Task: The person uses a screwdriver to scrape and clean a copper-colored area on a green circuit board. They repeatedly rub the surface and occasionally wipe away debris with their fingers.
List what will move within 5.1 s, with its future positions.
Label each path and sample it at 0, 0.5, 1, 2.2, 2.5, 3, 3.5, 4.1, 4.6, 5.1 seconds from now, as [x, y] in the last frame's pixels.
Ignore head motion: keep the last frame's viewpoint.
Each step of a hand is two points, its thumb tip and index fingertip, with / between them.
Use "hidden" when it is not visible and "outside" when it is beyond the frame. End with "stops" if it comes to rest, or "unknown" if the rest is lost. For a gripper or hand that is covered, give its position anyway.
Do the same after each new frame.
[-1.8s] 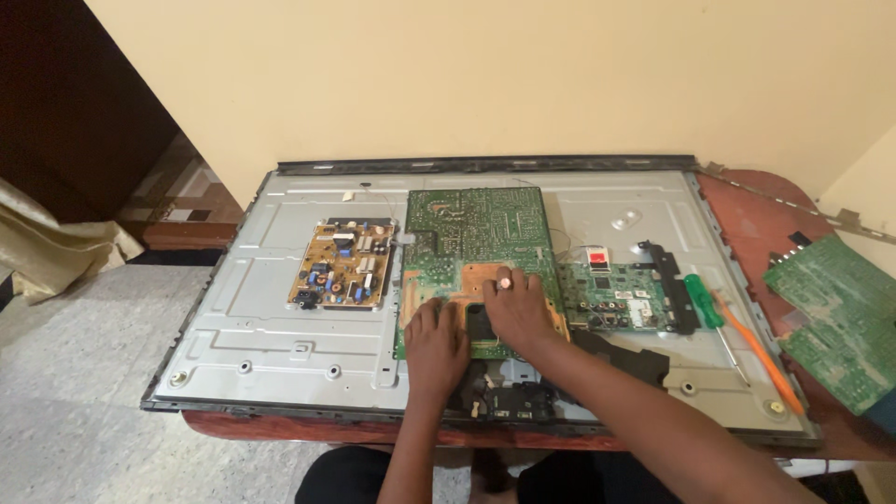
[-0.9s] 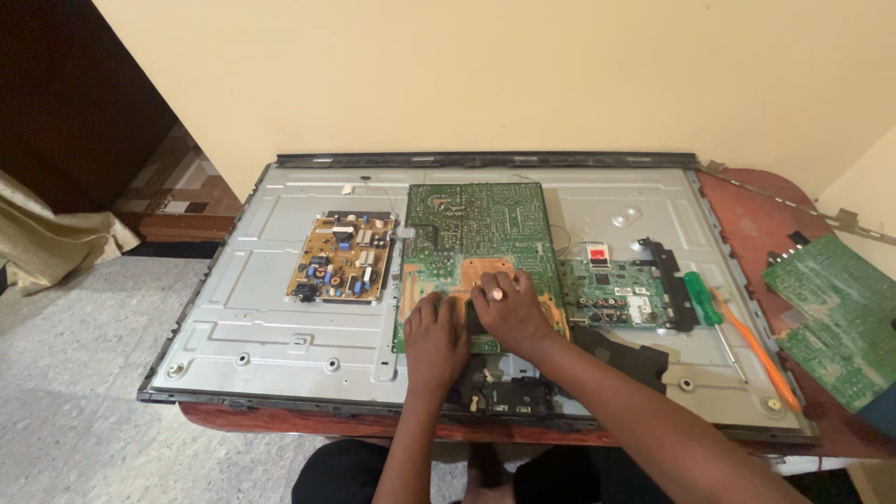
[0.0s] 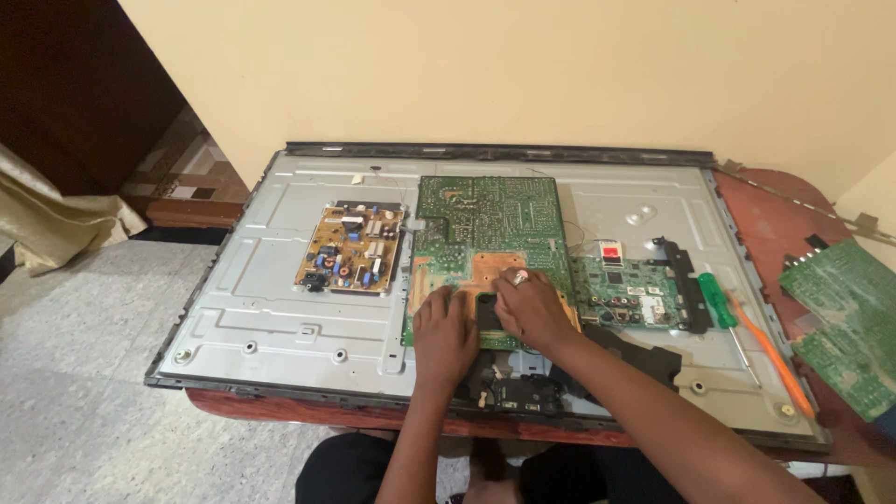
small red-handled screwdriver: [519, 277] [488, 291] [486, 294] [516, 296] [512, 298] [510, 296] [517, 289] [524, 289] [536, 273] [543, 269]
left hand: [470, 320]/[460, 292] [462, 288]/[471, 271] [448, 274]/[462, 280] [515, 312]/[512, 290] [512, 306]/[508, 291] [505, 295]/[505, 292] [504, 303]/[508, 289] [507, 306]/[501, 283] [479, 306]/[474, 288] [480, 309]/[474, 288]
right hand: [500, 303]/[497, 289] [478, 314]/[470, 292] [468, 326]/[461, 301] [493, 309]/[486, 271] [495, 307]/[486, 274] [497, 313]/[484, 282] [501, 311]/[494, 261] [501, 295]/[502, 251] [500, 287]/[506, 285] [507, 278]/[505, 266]

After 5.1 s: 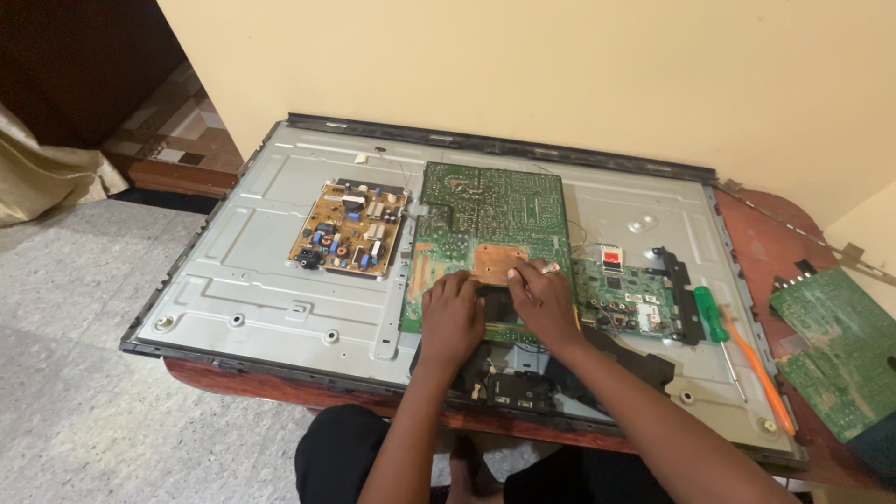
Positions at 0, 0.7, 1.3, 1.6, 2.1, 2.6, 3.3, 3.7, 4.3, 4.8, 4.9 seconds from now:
small red-handled screwdriver: [549, 269] [491, 293] [507, 299] [520, 270] [522, 272] [493, 224] [482, 209] [480, 213] [482, 230] [482, 241] [484, 243]
left hand: [480, 303]/[476, 281] [463, 281]/[441, 248] [429, 262]/[406, 248] [481, 292]/[441, 257] stops
right hand: [512, 274]/[510, 262] [479, 325]/[473, 295] [484, 318]/[477, 292] [504, 271]/[506, 259] [505, 272]/[501, 266] [481, 248]/[480, 242] [473, 235]/[478, 226] [475, 235]/[476, 227] [478, 247]/[477, 242] [471, 255]/[475, 252] [475, 259]/[475, 254]

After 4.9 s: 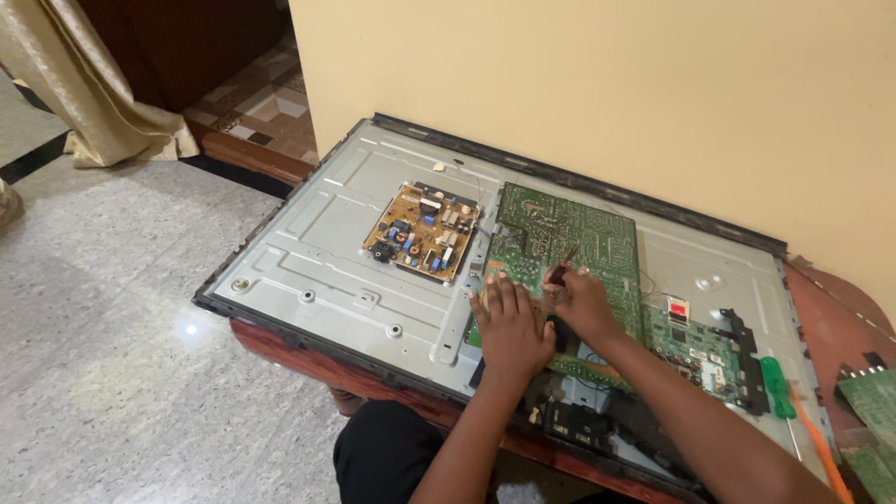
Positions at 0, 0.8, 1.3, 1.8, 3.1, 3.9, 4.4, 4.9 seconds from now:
small red-handled screwdriver: [559, 273] [580, 269] [566, 242] [559, 261] [586, 334] [633, 334] [618, 315] [621, 300]
left hand: [547, 325]/[513, 284] [547, 325]/[513, 282] [548, 325]/[512, 283] [546, 325]/[514, 283] [553, 372]/[527, 301] [572, 363]/[528, 300] [554, 317]/[556, 302] [568, 338]/[544, 311]
right hand: [547, 287]/[547, 282] [557, 283]/[556, 277] [551, 253]/[551, 250] [549, 283]/[550, 278] [570, 350]/[571, 344] [613, 326]/[609, 315] [598, 305]/[594, 298] [604, 299]/[603, 294]

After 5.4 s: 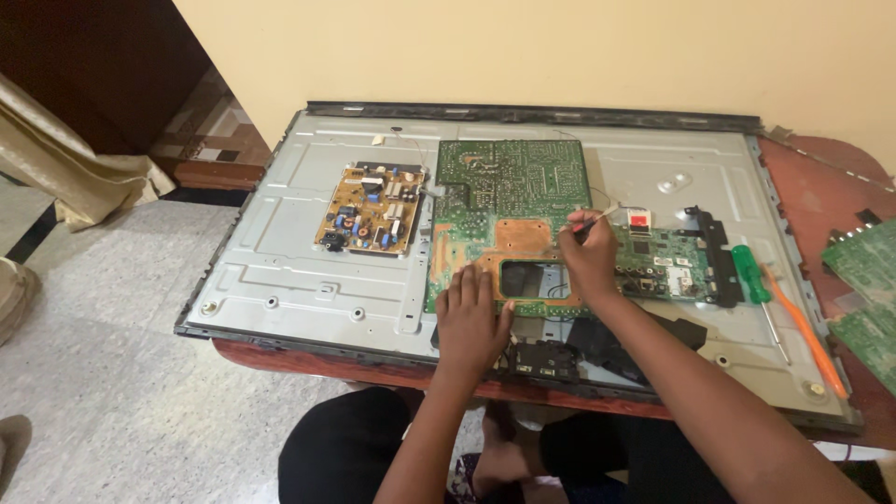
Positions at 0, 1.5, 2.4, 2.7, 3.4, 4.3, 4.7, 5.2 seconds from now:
small red-handled screwdriver: [582, 225] [548, 226] [540, 219] [533, 232] [806, 322] hidden hidden hidden
orange-handled tool: [808, 335] [808, 335] [808, 335] [808, 335] [808, 335] [607, 229] [812, 284] [784, 314]
left hand: [509, 303]/[484, 271] [526, 311]/[503, 273] [525, 310]/[501, 272] [531, 316]/[489, 265] [512, 308]/[478, 264] [507, 306]/[484, 286] [492, 291]/[472, 273] [495, 293]/[480, 272]
right hand: [565, 231]/[574, 220] [530, 242]/[543, 228] [525, 223]/[521, 214] [519, 234]/[517, 220] [751, 317]/[745, 300] [625, 264]/[623, 259] [803, 337]/[806, 317] [806, 299]/[798, 298]

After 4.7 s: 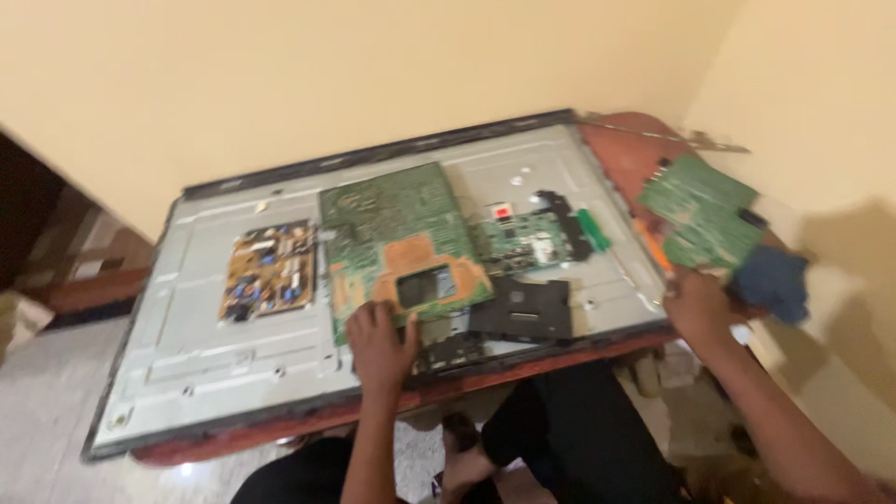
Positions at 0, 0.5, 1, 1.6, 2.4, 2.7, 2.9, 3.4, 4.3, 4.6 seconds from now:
small red-handled screwdriver: hidden hidden [464, 238] [447, 240] [448, 248] [461, 255] [459, 256] [458, 255] [454, 253] [460, 244]
orange-handled tool: [655, 251] [637, 278] [637, 289] stops
left hand: [412, 318]/[392, 306] [416, 319]/[399, 304] [419, 324]/[404, 313] [420, 319]/[403, 306] [430, 321]/[409, 300] stops
right hand: [671, 294]/[670, 278] [657, 264]/[655, 265] [453, 240]/[453, 235] [430, 244]/[434, 245] [437, 254]/[443, 253] [437, 258]/[445, 260] [437, 262]/[443, 258] [440, 259]/[442, 256] [444, 263]/[442, 259] [451, 250]/[451, 244]

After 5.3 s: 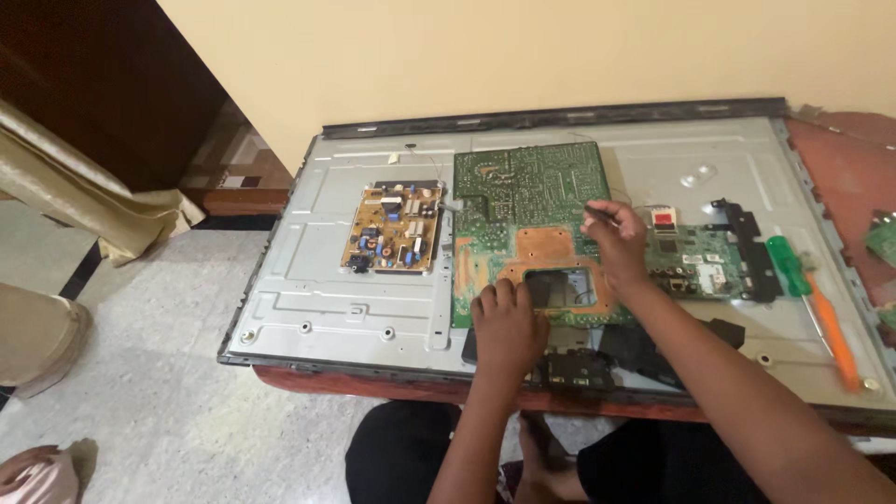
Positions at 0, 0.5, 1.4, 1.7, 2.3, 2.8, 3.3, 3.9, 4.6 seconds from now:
small red-handled screwdriver: [602, 216] [600, 218] [573, 230] [573, 230] [581, 233] [582, 234] [584, 238] [578, 246] [575, 250]
left hand: [540, 319]/[520, 294] [543, 319]/[523, 297] [544, 317]/[521, 297] [542, 319]/[523, 300] [542, 322]/[523, 299] [544, 322]/[523, 300] [543, 319]/[522, 292] [545, 311]/[520, 288] [549, 303]/[518, 267]
right hand: [592, 223]/[592, 210] [589, 220]/[587, 213] [561, 240]/[563, 235] [563, 239]/[564, 235] [565, 239]/[567, 232] [567, 242]/[569, 235] [560, 241]/[567, 237] [561, 248]/[567, 246] [557, 253]/[565, 250]

